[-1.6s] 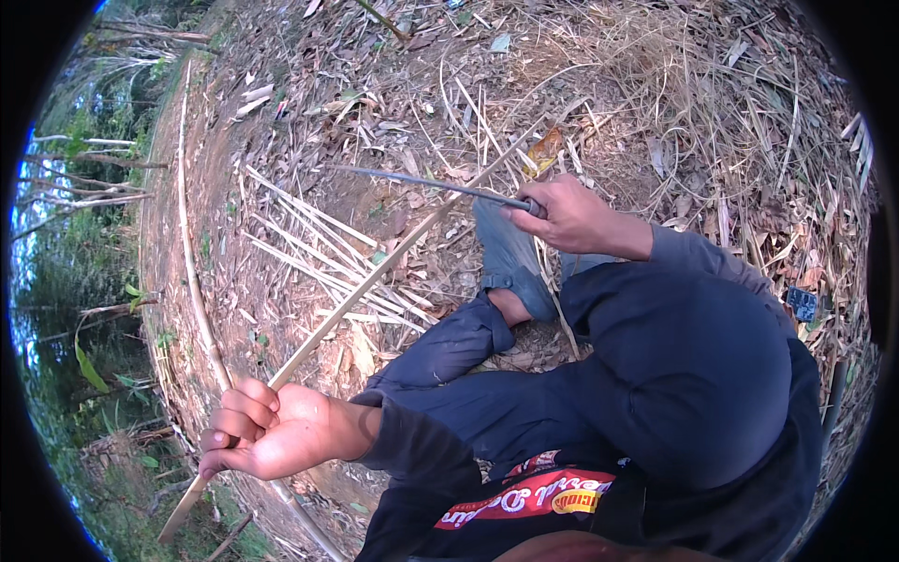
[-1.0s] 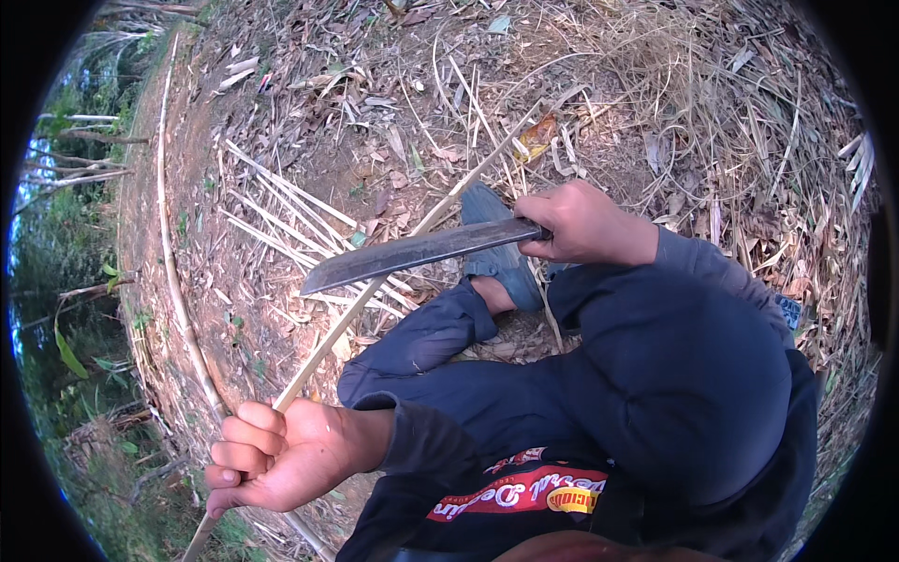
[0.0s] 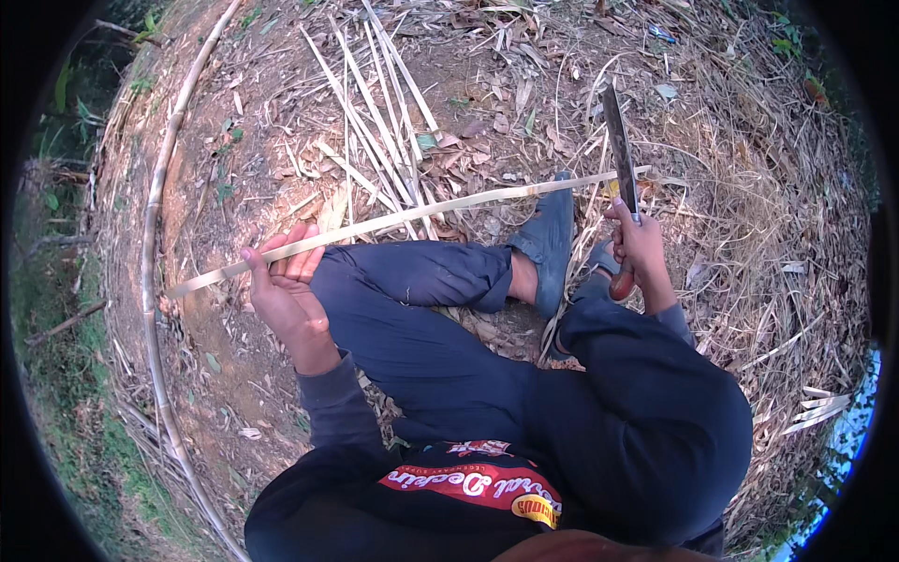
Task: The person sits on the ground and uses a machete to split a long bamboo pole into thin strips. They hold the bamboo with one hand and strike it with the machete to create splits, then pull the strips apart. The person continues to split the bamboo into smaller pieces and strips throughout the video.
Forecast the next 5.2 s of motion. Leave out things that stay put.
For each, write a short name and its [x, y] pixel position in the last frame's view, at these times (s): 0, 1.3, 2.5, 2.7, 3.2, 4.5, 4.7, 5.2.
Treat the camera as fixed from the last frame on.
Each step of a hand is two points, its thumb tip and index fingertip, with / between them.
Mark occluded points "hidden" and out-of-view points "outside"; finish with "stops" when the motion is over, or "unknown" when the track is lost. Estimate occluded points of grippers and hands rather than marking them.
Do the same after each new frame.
machete with reddish handle: [625, 183] [484, 27] [551, 231] [549, 233] [764, 160] [704, 193] [658, 209] [546, 239]
thin bamboo strip: [407, 215] [480, 146] [573, 225] [582, 213] [533, 240] [567, 246] [576, 268] [596, 238]
left hand: [242, 257]/[282, 242] [472, 104]/[511, 131] [570, 240]/[573, 268] [567, 237]/[571, 266] [520, 265]/[528, 287] [544, 312]/[542, 330] [548, 303]/[547, 326] [583, 263]/[585, 281]
right hand: [617, 203]/[611, 224] [545, 70]/[567, 51] [577, 262]/[629, 238] [582, 256]/[634, 235] [759, 181]/[731, 220] [676, 232]/[678, 259] [657, 243]/[651, 268] [578, 280]/[619, 266]

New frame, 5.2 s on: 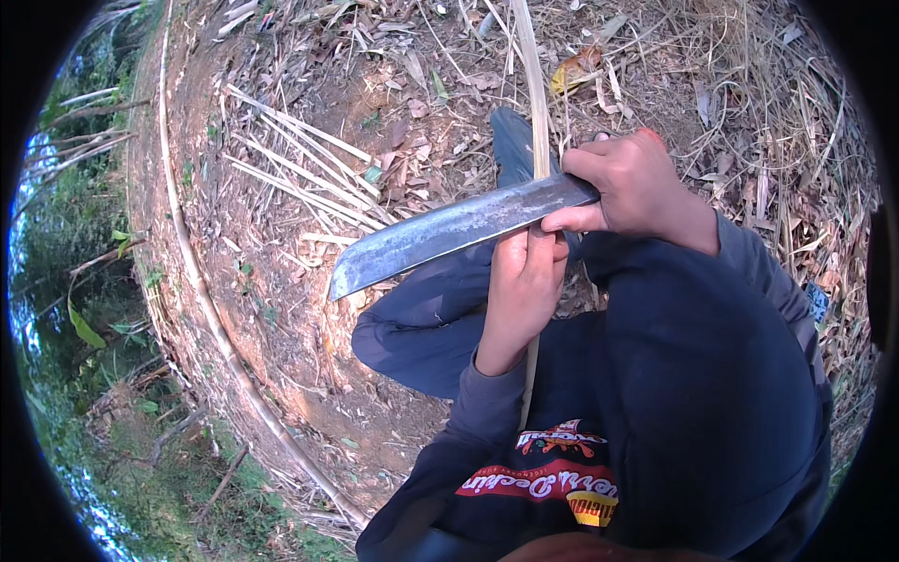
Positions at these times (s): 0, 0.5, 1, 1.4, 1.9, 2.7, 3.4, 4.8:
machete with reddish handle: [492, 215] [530, 209] [547, 90] [516, 221] [516, 222] [520, 171] [546, 79] [515, 228]
thin bamboo strip: [541, 176] [565, 211] [537, 259] [515, 208] [509, 207] [518, 146] [520, 210] [525, 191]
left hand: [542, 215]/[561, 228] [560, 226]/[580, 260] [533, 291]/[549, 314] [522, 240]/[530, 249] [519, 249]/[527, 269] [520, 183]/[521, 200] [527, 275]/[530, 295] [512, 231]/[538, 249]
right hand: [552, 232]/[592, 181] [585, 230]/[630, 177] [599, 147]/[619, 148] [543, 237]/[579, 190] [540, 248]/[574, 205] [539, 204]/[575, 173] [549, 133]/[580, 143] [545, 246]/[584, 203]

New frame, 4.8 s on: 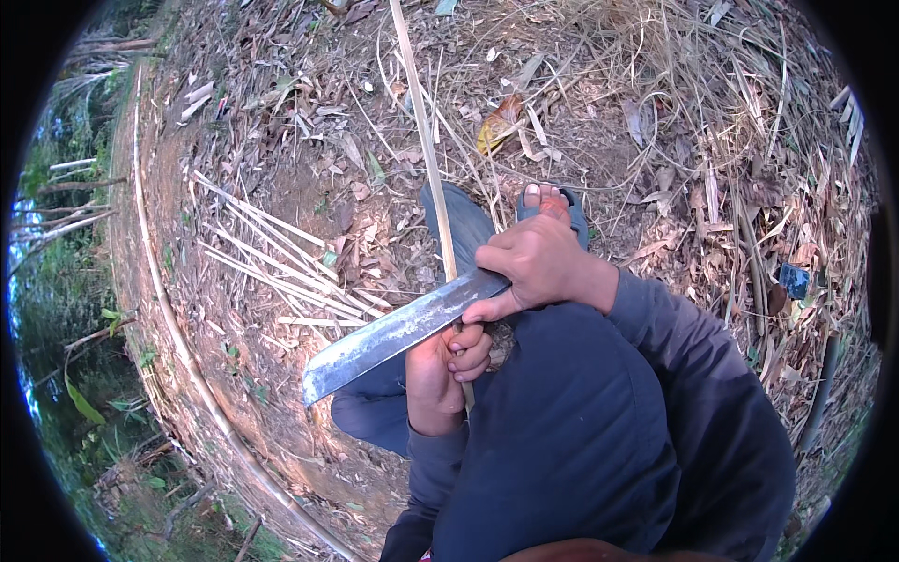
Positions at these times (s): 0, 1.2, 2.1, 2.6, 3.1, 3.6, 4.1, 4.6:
machete with reddish handle: [442, 305] [446, 276] [440, 291] [547, 70] [438, 294] [484, 281] [657, 57] [439, 270]
thin bamboo strip: [449, 267] [462, 266] [449, 260] [505, 296] [447, 254] [464, 283] [447, 323] [429, 243]
left hand: [444, 306]/[469, 320] [461, 323]/[484, 343] [454, 312]/[485, 319] [473, 378]/[491, 372] [458, 310]/[479, 329] [470, 352]/[484, 373] [460, 414]/[482, 417] [437, 298]/[465, 306]
right hand: [474, 317]/[507, 268] [478, 287]/[521, 241] [478, 303]/[520, 258] [550, 119]/[576, 145] [472, 309]/[520, 264] [520, 285]/[548, 231] [631, 76]/[646, 119] [479, 289]/[510, 243]

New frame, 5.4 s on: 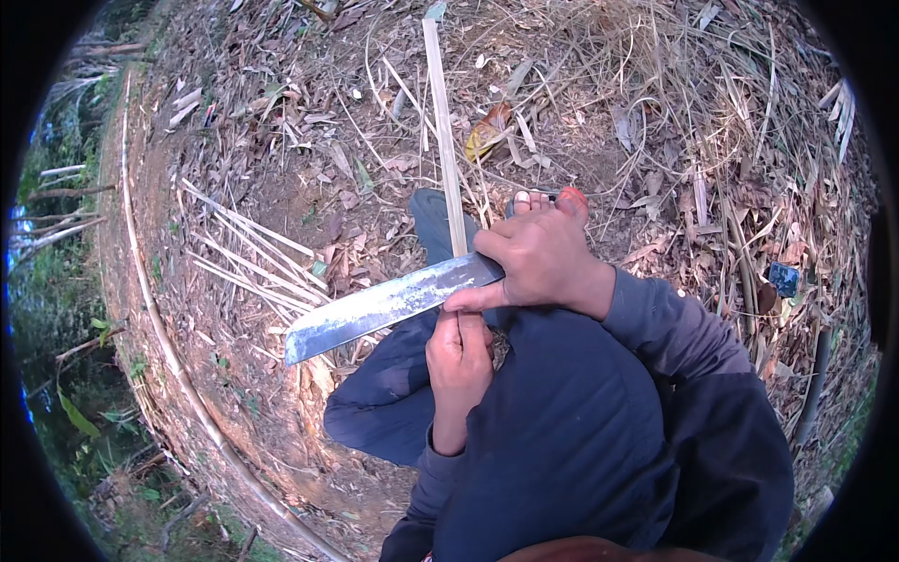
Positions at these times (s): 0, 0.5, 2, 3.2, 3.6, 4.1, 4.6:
machete with reddish handle: [433, 287] [447, 243] [525, 119] [569, 94] [439, 307] [467, 264] [455, 226]
thin bamboo strip: [459, 253] [464, 285] [463, 305] [480, 314] [458, 273] [462, 299] [441, 275]
left hand: [468, 307]/[479, 319] [468, 329]/[477, 343] [477, 338]/[489, 338] [484, 365]/[499, 368] [472, 318]/[477, 315] [477, 358]/[481, 352] [455, 325]/[464, 321]
right hand: [462, 298]/[506, 252] [469, 270]/[515, 235] [553, 144]/[577, 177] [580, 123]/[607, 158] [467, 323]/[514, 274] [494, 245]/[546, 213] [491, 246]/[537, 225]

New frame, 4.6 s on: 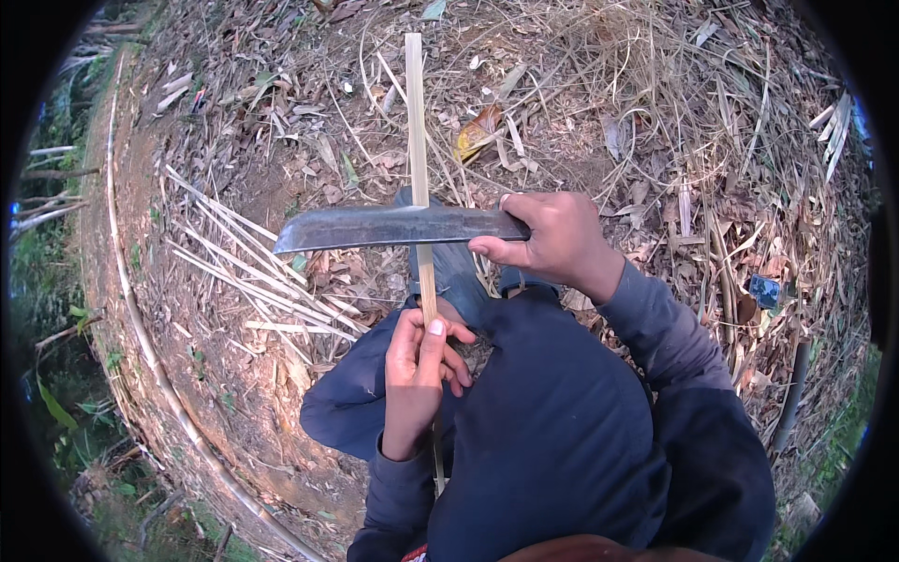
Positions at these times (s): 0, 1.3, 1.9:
machete with reddish handle: [442, 225] [524, 138] [441, 119]
thin bamboo strip: [426, 274] [217, 354] [250, 242]
left hand: [439, 324]/[448, 320] [226, 374]/[249, 375] [211, 331]/[223, 273]
right hand: [478, 246]/[524, 227] [554, 161]/[563, 202] [425, 169]/[448, 219]

